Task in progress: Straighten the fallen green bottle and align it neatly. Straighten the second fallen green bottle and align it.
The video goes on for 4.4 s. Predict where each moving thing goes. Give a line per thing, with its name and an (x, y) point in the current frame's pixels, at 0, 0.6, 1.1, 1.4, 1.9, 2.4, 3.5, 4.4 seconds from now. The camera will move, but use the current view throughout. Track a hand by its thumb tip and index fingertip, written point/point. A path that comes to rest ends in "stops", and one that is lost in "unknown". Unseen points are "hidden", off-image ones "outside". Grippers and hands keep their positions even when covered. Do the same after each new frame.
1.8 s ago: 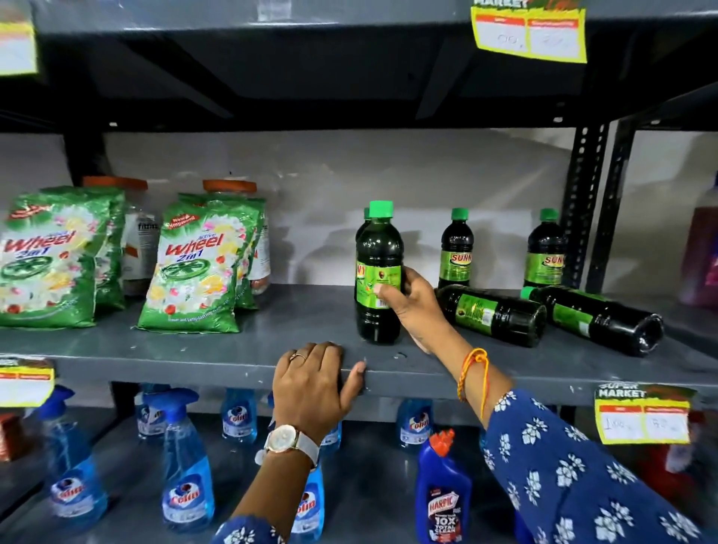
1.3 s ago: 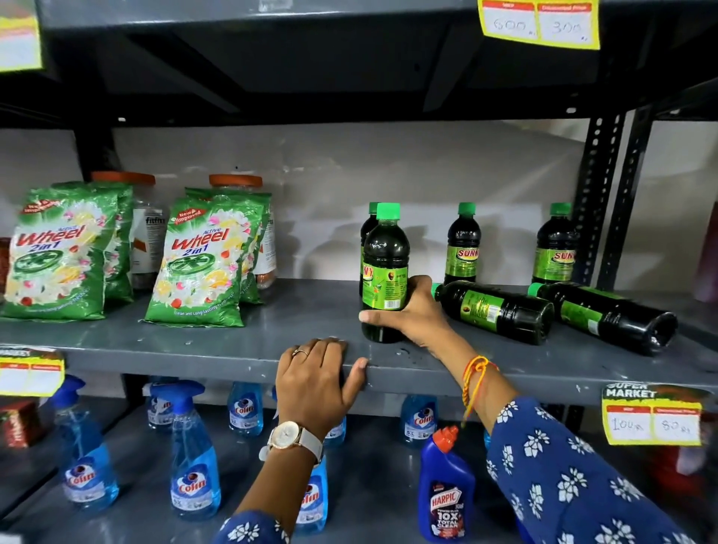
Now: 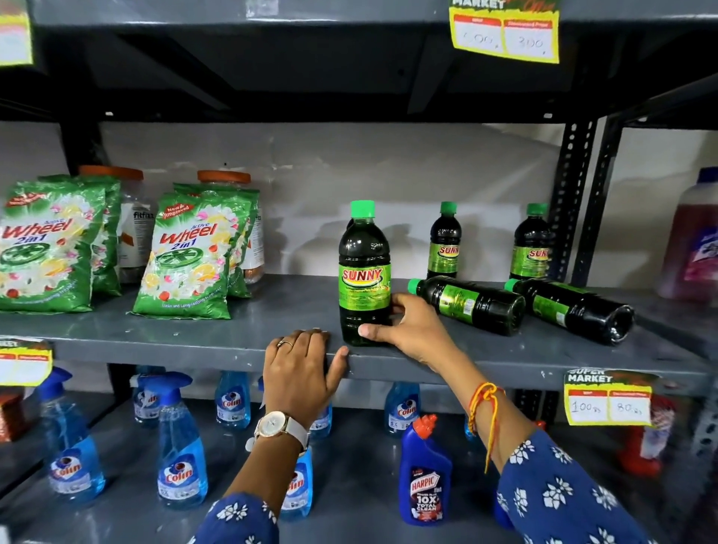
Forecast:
dark Sunny bottle with green cap: (469, 305) (469, 305) (498, 300) (528, 275) (520, 282) (503, 281) (530, 296) (556, 292)
dark Sunny bottle with green cap: (572, 310) (572, 310) (572, 310) (572, 310) (572, 310) (572, 310) (572, 310) (595, 301)
left hand: (343, 340)/(322, 351) (391, 376)/(381, 350) (466, 338)/(438, 353) (474, 345)/(446, 359) (479, 345)/(450, 361) (473, 346)/(445, 361) (460, 346)/(440, 363) (592, 347)/(568, 356)
right hand: (357, 330)/(370, 302) (423, 293)/(443, 274) (460, 319)/(478, 282) (479, 284)/(481, 278) (464, 308)/(498, 287) (475, 316)/(477, 302) (481, 345)/(486, 321) (564, 315)/(582, 290)

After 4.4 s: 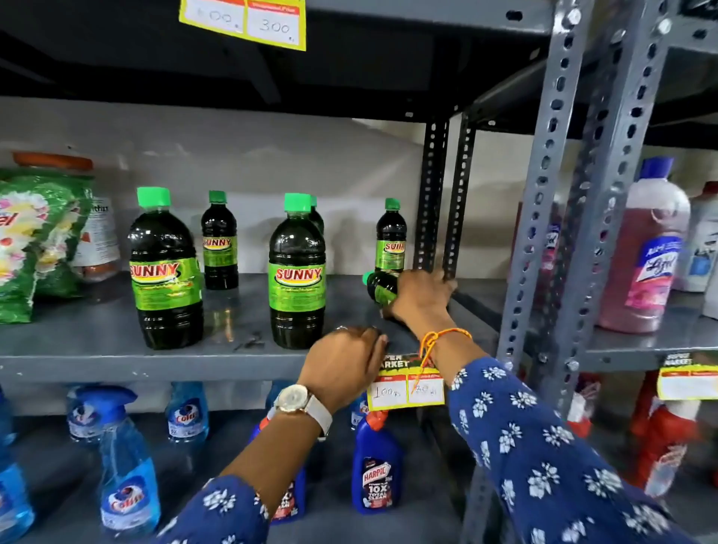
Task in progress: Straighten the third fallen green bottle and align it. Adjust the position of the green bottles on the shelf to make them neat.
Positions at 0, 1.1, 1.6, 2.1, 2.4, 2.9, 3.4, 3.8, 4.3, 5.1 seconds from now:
dark Sunny bottle with green cap: (296, 275) (296, 275) (296, 275) (296, 275) (296, 275) (296, 275) (296, 275) (275, 268) (264, 285) (263, 279)
dark Sunny bottle with green cap: (404, 294) (400, 274) (398, 279) (397, 272) (400, 278) (430, 294) (416, 283) (416, 283) (416, 283) (396, 285)
left hand: (383, 337)/(372, 347) (377, 341)/(364, 362) (380, 350)/(367, 370) (377, 339)/(365, 358) (370, 337)/(360, 354) (394, 346)/(392, 353) (194, 304)/(115, 283) (208, 311)/(139, 292) (203, 327)/(140, 309) (315, 320)/(245, 294)
right hand: (387, 308)/(407, 284) (385, 311)/(401, 284) (381, 315)/(411, 293) (381, 312)/(405, 291) (387, 322)/(403, 298) (417, 342)/(446, 303) (262, 352)/(343, 302) (270, 326)/(327, 297) (264, 340)/(320, 310) (361, 320)/(413, 299)

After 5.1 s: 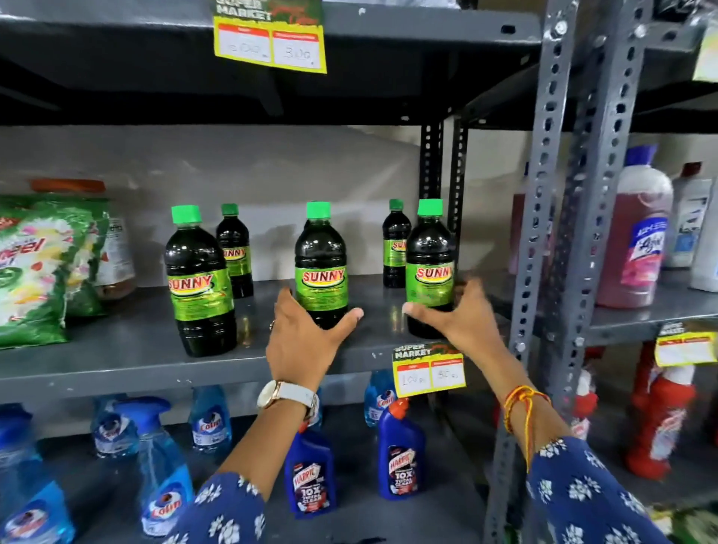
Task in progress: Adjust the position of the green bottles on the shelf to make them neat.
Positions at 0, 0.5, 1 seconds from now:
dark Sunny bottle with green cap: (321, 273) (353, 272) (353, 278)
dark Sunny bottle with green cap: (430, 273) (451, 267) (452, 273)
left hand: (359, 310)/(289, 291) (376, 313)/(319, 302) (381, 323)/(316, 299)
right hand: (403, 306)/(445, 284) (429, 321)/(453, 301) (427, 324)/(454, 300)

